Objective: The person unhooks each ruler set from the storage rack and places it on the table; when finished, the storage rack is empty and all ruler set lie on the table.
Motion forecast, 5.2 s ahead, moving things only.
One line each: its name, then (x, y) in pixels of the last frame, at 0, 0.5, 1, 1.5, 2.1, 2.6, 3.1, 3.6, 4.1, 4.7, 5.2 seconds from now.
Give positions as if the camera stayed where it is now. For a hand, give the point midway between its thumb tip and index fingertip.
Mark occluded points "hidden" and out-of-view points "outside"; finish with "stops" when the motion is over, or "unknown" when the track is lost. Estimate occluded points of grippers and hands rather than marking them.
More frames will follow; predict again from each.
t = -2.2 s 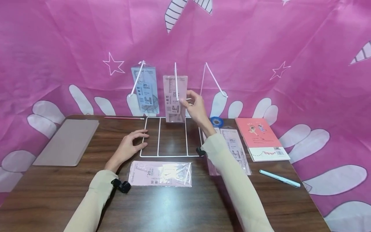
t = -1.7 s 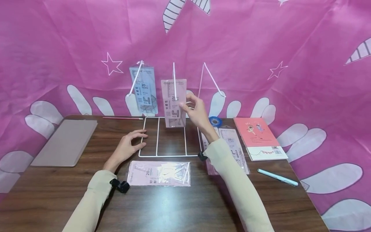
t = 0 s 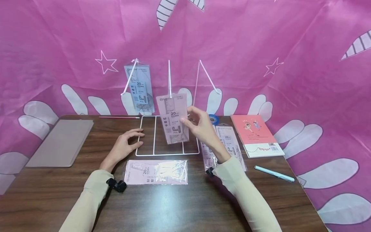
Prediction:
pink ruler set packet: (173, 119) (174, 123) (177, 127) (177, 127) (201, 145) (216, 167) (216, 171) stops
right hand: (184, 118) (185, 123) (187, 126) (188, 127) (208, 143) (219, 163) (220, 164) (218, 162) (195, 150) (196, 146) (196, 147)

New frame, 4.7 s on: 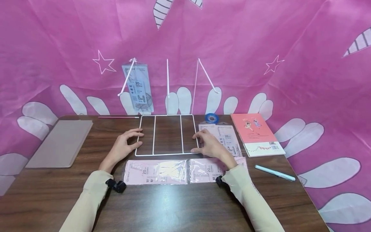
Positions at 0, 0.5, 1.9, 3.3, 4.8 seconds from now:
blue ruler set packet: (138, 88) (138, 88) (142, 90) (138, 101) (133, 115)
left hand: (145, 139) (143, 134) (138, 98) (136, 103) (131, 118)

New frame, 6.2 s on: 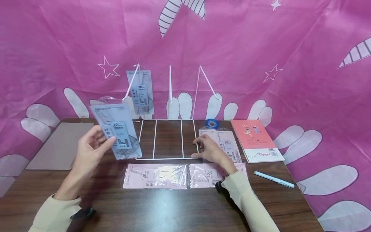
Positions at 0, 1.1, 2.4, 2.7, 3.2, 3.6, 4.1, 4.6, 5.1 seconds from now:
blue ruler set packet: (117, 130) (97, 141) (108, 149) stops
blue ruler set packet: (140, 92) (140, 92) (140, 92) (140, 92) (143, 93) (142, 95) (142, 100) (139, 106) (138, 110)
left hand: (115, 134) (91, 140) (123, 115) (134, 101) (141, 93) (140, 94) (139, 98) (137, 103) (136, 109)

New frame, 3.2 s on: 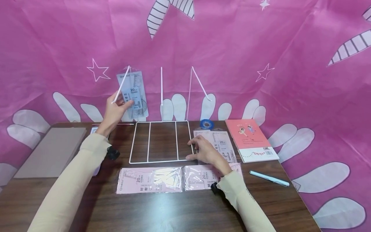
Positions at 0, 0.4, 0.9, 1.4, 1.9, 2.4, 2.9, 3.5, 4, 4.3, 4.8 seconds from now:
blue ruler set packet: (133, 95) (133, 97) (132, 103) (130, 108) (128, 113) (128, 118) (126, 121) (125, 125) (124, 126) (123, 128) (118, 130)
left hand: (133, 95) (132, 96) (131, 101) (129, 106) (127, 112) (126, 117) (125, 121) (124, 125) (123, 127) (122, 129) (118, 131)

